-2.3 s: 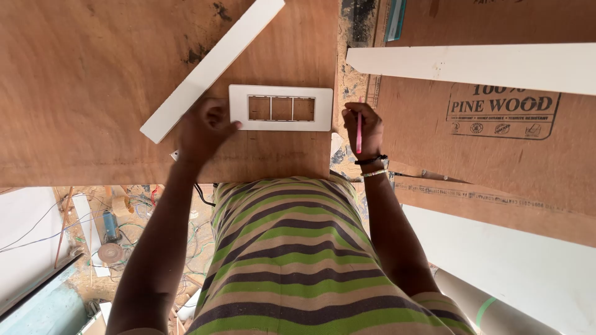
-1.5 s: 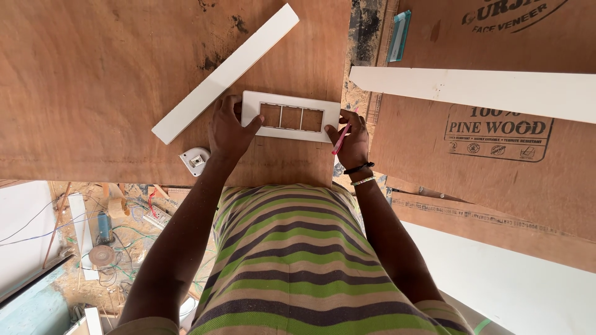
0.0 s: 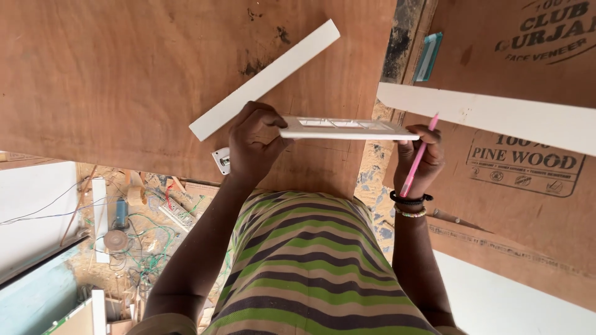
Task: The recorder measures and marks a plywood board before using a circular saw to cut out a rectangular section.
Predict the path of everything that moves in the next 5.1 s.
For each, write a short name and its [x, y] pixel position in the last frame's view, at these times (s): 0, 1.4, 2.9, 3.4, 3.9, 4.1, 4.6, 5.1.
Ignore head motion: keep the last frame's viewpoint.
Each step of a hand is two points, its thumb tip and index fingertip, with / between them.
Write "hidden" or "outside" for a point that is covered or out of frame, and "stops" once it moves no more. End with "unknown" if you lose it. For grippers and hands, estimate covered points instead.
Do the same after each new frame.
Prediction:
white switch plate frame: [346, 128] [119, 137] stops
white tape measure: [223, 160] [287, 167] [263, 190] [231, 197] [229, 194] [229, 197] [232, 208] [229, 211]
pink pencil: [420, 154] [312, 175] [272, 155] [229, 107] [217, 106] [226, 109] [229, 114] [224, 130]
left hand: [295, 134]/[281, 124] [294, 179]/[284, 151] [276, 189]/[253, 173] [240, 188]/[237, 192] [240, 181]/[239, 183] [240, 182]/[238, 184] [244, 193]/[243, 194] [244, 190]/[245, 191]
right hand: [400, 137]/[410, 133] [300, 179]/[298, 164] [282, 168]/[283, 163] [237, 111]/[237, 106] [226, 111]/[222, 107] [227, 113]/[218, 110] [226, 116]/[218, 115] [231, 131]/[216, 131]

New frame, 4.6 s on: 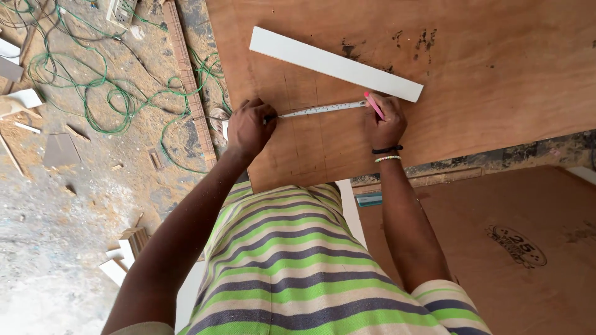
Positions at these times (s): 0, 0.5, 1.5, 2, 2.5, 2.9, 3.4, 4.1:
white tape measure: [268, 118] [265, 114] [275, 117] [279, 115] [275, 113] [267, 111] [271, 109] [275, 108]
pink pencil: [374, 105] [367, 107] [379, 108] [384, 103] [383, 96] [385, 96] [390, 96] [394, 100]
left hand: [274, 121]/[272, 119] [273, 117]/[271, 118] [284, 118]/[280, 117] [287, 115]/[281, 114] [283, 113]/[281, 111] [274, 110]/[272, 109] [276, 109]/[275, 107] [279, 110]/[279, 106]
right hand: [369, 100]/[372, 92] [363, 112]/[367, 98] [375, 106]/[378, 101] [379, 101]/[381, 95] [380, 95]/[381, 90] [385, 94]/[385, 87] [389, 96]/[390, 88] [394, 100]/[395, 92]

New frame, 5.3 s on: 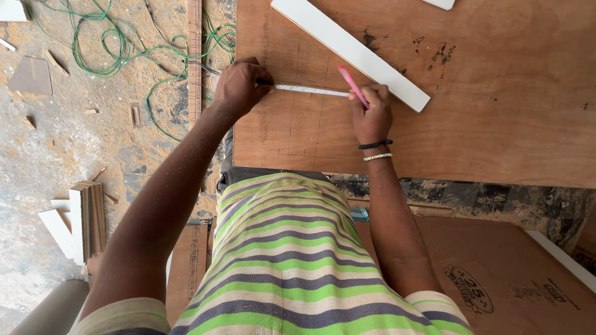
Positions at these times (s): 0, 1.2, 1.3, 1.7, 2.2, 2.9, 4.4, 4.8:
short white wooden strip: [351, 51] [351, 51] [351, 51] [351, 51] [351, 51] [351, 51] [351, 51] [379, 75]
white tape measure: [263, 86] [261, 99] [262, 100] [266, 99] [263, 100] [266, 100] [209, 129] [226, 137]
pink pencil: [354, 87] [308, 93] [312, 88] [324, 87] [311, 91] [328, 95] [397, 116] [388, 137]
left hand: [270, 87]/[269, 84] [271, 97]/[267, 95] [271, 99]/[267, 95] [275, 100]/[269, 96] [269, 101]/[266, 96] [274, 100]/[269, 96] [200, 101]/[207, 106] [232, 113]/[244, 115]
right hand: [353, 92]/[357, 91] [305, 95]/[310, 88] [310, 92]/[317, 93] [320, 94]/[326, 95] [309, 99]/[319, 99] [323, 97]/[332, 85] [394, 91]/[399, 83] [387, 116]/[400, 115]

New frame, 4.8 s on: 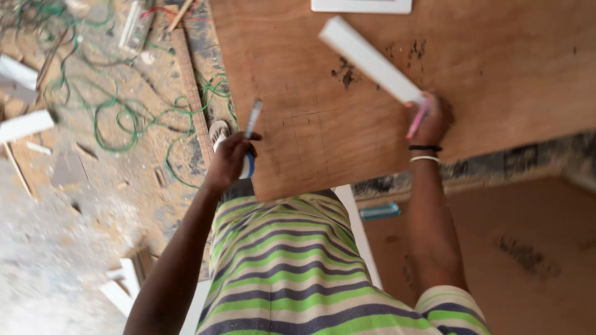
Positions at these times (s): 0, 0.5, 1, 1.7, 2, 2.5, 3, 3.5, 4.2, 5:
short white wooden strip: [374, 63] [549, 93] stops
white tape measure: [244, 161] [324, 139] [333, 129] [338, 87] [349, 88] [351, 90] [353, 87] [357, 86] [363, 89] [365, 89]
pink pencil: [417, 121] [400, 174] [338, 187] [323, 174] [328, 167] [331, 168] [330, 168] [333, 167] [329, 192] [350, 178]
left hand: [244, 140]/[256, 138] [327, 141]/[329, 140] [335, 129]/[338, 131] [350, 91]/[354, 91] [359, 94]/[360, 93] [359, 95]/[362, 94] stops
right hand: [409, 99]/[424, 93] [414, 159]/[413, 148] [347, 168]/[345, 167] [335, 164]/[335, 166] [340, 161]/[332, 157] [345, 162]/[335, 159] [345, 162]/[336, 160] [349, 162]/[338, 159] [352, 193]/[353, 178] [355, 163]/[355, 157]

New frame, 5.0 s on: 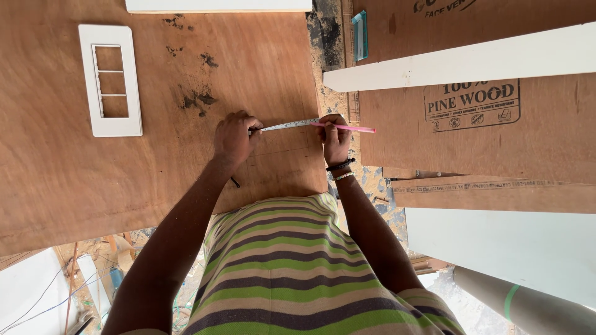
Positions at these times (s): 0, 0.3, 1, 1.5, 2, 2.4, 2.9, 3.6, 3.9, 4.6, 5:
pink pencil: [345, 128] [335, 128] [346, 122] [327, 128] [326, 129] [327, 129] [327, 130] [325, 129] [324, 131] stops
right hand: [328, 122]/[322, 122] [320, 126]/[316, 123] [330, 119]/[322, 121] [310, 126]/[306, 123] [308, 127]/[305, 126] stops

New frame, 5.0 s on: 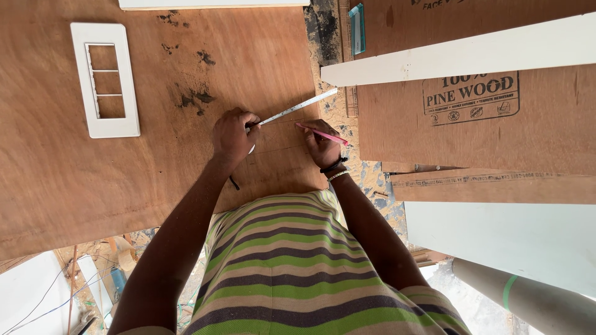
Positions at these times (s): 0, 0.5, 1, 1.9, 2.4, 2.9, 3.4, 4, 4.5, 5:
white tape measure: [250, 129] [257, 137] [258, 138] [260, 137] stops
pink pencil: [323, 134] [354, 139] [328, 142] [323, 129] [329, 142] [325, 141] [356, 134] [345, 135] [330, 141] [327, 142]
left hand: [257, 126]/[255, 124] [264, 137]/[263, 135] [264, 139]/[262, 137] [266, 138]/[264, 137] [267, 137]/[265, 136] [268, 140]/[266, 138] stops
right hand: [307, 129]/[303, 124] [347, 122]/[350, 113] [315, 132]/[321, 117] [312, 124]/[312, 121] [317, 129]/[308, 123] [305, 139]/[301, 135] [336, 125]/[328, 125] [325, 129]/[320, 125] [316, 135]/[311, 132] [309, 137]/[305, 135]

